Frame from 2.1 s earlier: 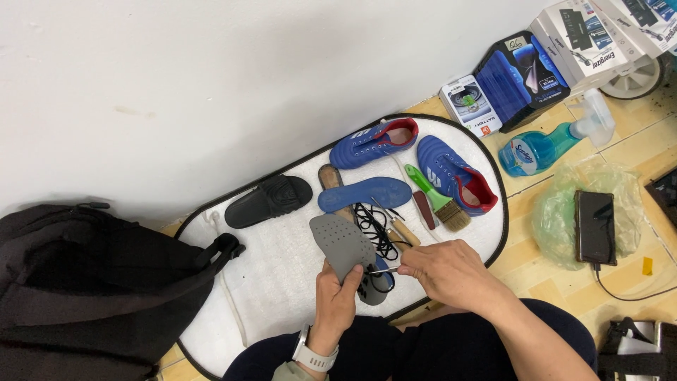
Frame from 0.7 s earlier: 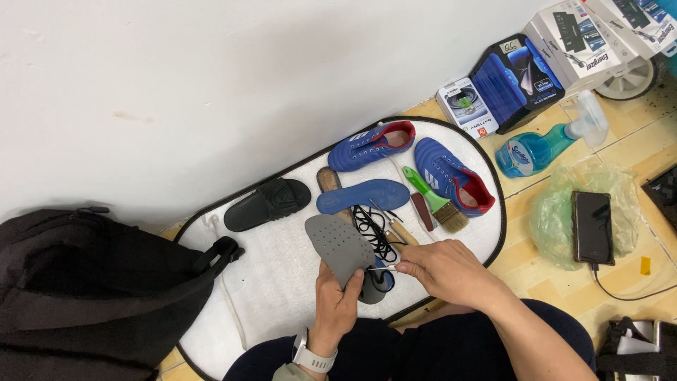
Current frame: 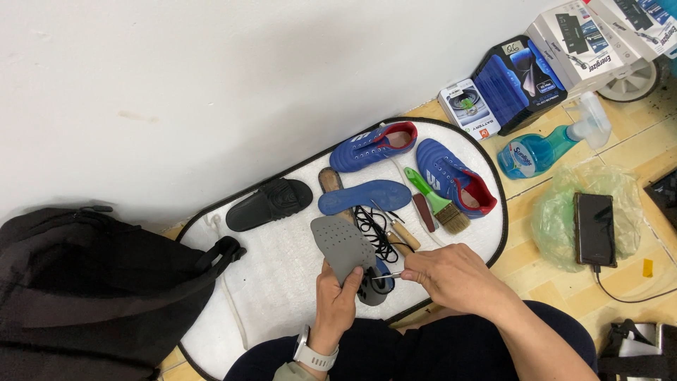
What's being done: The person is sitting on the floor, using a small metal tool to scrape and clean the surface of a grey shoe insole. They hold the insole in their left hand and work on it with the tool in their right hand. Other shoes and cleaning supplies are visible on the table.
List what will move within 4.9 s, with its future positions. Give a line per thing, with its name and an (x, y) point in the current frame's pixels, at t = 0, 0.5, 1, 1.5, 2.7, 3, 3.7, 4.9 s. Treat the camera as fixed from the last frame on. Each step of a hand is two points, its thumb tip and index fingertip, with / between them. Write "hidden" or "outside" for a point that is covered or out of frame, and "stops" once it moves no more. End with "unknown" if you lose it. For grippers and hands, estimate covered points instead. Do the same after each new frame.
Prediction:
small metal nippers: (392, 275) (400, 266) (391, 270) (393, 276) (392, 266) (393, 267) (399, 268) (412, 237)
left hand: (360, 270)/(364, 276) (360, 274)/(365, 279) (364, 274)/(368, 280) (359, 272)/(365, 276) (362, 275)/(369, 278) (360, 273)/(364, 285) (352, 268)/(358, 257) (353, 269)/(362, 260)
right hand: (404, 274)/(419, 281) (409, 266)/(421, 273) (403, 269)/(420, 275) (403, 276)/(422, 280) (401, 267)/(416, 275) (400, 267)/(416, 274) (407, 270)/(421, 278) (417, 242)/(419, 245)

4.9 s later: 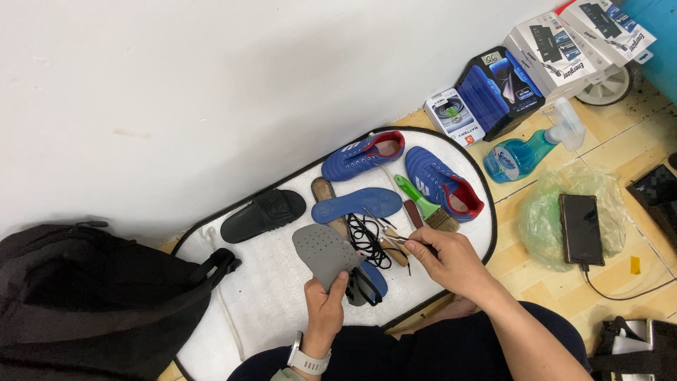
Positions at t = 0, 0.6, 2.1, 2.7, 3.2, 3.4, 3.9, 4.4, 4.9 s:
small metal nippers: (402, 241) (400, 243) (396, 246) (385, 273) (381, 272) (382, 272) (385, 282) (388, 274) (387, 272)
black shoelace: (367, 288) (367, 287) (365, 285) (373, 294) (374, 296) (375, 296) (370, 302) (376, 296) (375, 295)
left hand: (346, 275)/(354, 266) (345, 273)/(357, 264) (345, 272)/(355, 260) (350, 277)/(355, 280) (352, 279)/(358, 277) (352, 278)/(358, 276) (350, 278)/(358, 275) (354, 280)/(365, 265) (351, 279)/(362, 265)
right hand: (407, 246)/(409, 249) (403, 249)/(406, 252) (401, 252)/(405, 256) (394, 274)/(403, 286) (388, 273)/(399, 286) (388, 272)/(397, 282) (392, 281)/(401, 289) (395, 276)/(402, 282) (394, 274)/(405, 281)

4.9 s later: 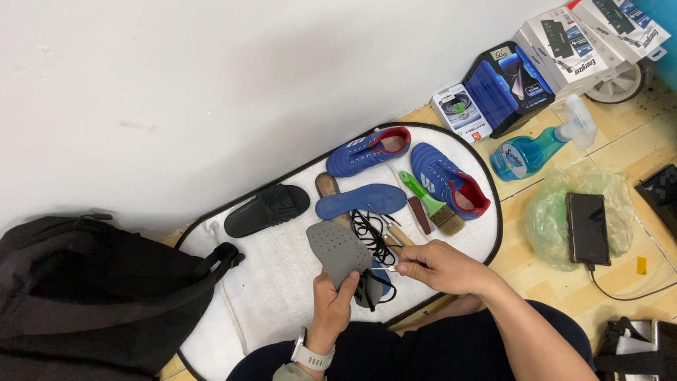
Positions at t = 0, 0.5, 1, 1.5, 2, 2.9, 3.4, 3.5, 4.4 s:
left hand: (355, 274)/(366, 260) (354, 273)/(361, 266) (358, 274)/(365, 269) (356, 273)/(364, 272) (359, 275)/(370, 259) (359, 274)/(366, 269) (359, 275)/(366, 277) (360, 275)/(363, 282) (362, 276)/(365, 285)
right hand: (398, 269)/(408, 277) (407, 267)/(416, 275) (400, 267)/(408, 277) (398, 273)/(410, 280) (409, 268)/(422, 275) (404, 267)/(417, 276) (398, 270)/(410, 276) stops

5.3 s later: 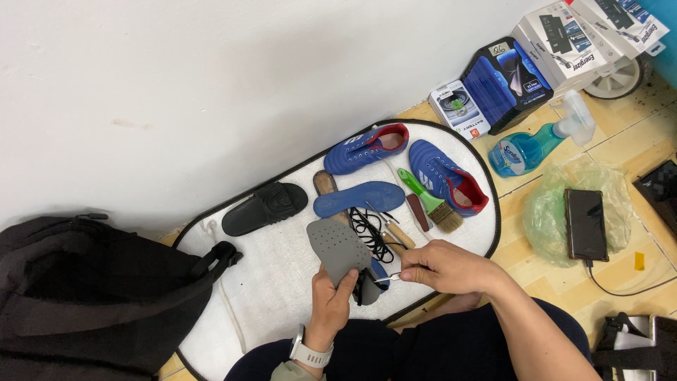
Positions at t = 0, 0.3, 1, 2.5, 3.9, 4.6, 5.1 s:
small metal nippers: (395, 276) (407, 261) (409, 252) (408, 256) (407, 262) (390, 270) (389, 273)
right hand: (403, 277)/(414, 283) (416, 262)/(423, 268) (415, 254)/(421, 261) (414, 259)/(416, 261) (414, 263)/(419, 272) (397, 271)/(404, 278) (396, 274)/(405, 280)

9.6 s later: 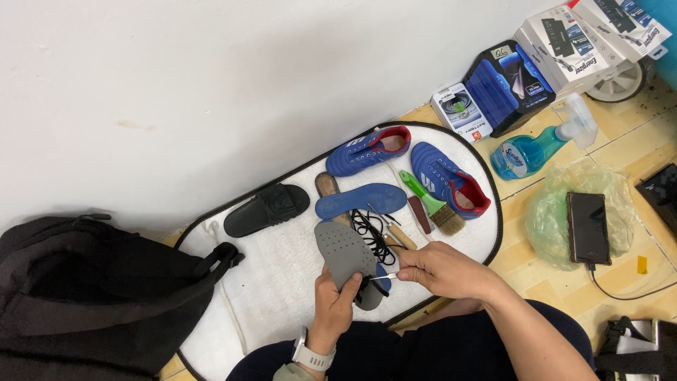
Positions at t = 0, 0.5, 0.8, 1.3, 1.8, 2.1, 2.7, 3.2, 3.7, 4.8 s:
grey perforated insoles laced together: (348, 257) (331, 252) (322, 252) (318, 250) (262, 257) (283, 246) (371, 277) (384, 265) (370, 265) (357, 275)
small metal nippers: (390, 275) (396, 298) (405, 284) (492, 235) (503, 244) (459, 227) (402, 247) (418, 231) (400, 249) (390, 262)
black shoelace: (376, 288) (370, 302) (368, 287) (410, 252) (311, 247) (326, 245) (357, 236) (372, 220) (368, 232) (361, 236)
left hand: (357, 276)/(363, 278) (342, 265)/(352, 252) (330, 261)/(339, 244) (318, 254)/(329, 251) (243, 260)/(249, 248) (284, 249)/(277, 238) (385, 292)/(384, 282) (340, 259)/(334, 255) (366, 277)/(369, 274) (368, 275)/(366, 254)
right hand: (398, 276)/(405, 281) (404, 295)/(415, 300) (413, 283)/(425, 286) (508, 240)/(512, 250) (512, 256)/(498, 254) (447, 244)/(440, 234) (387, 268)/(384, 255) (396, 251)/(403, 244) (384, 275)/(385, 267) (395, 265)/(404, 266)

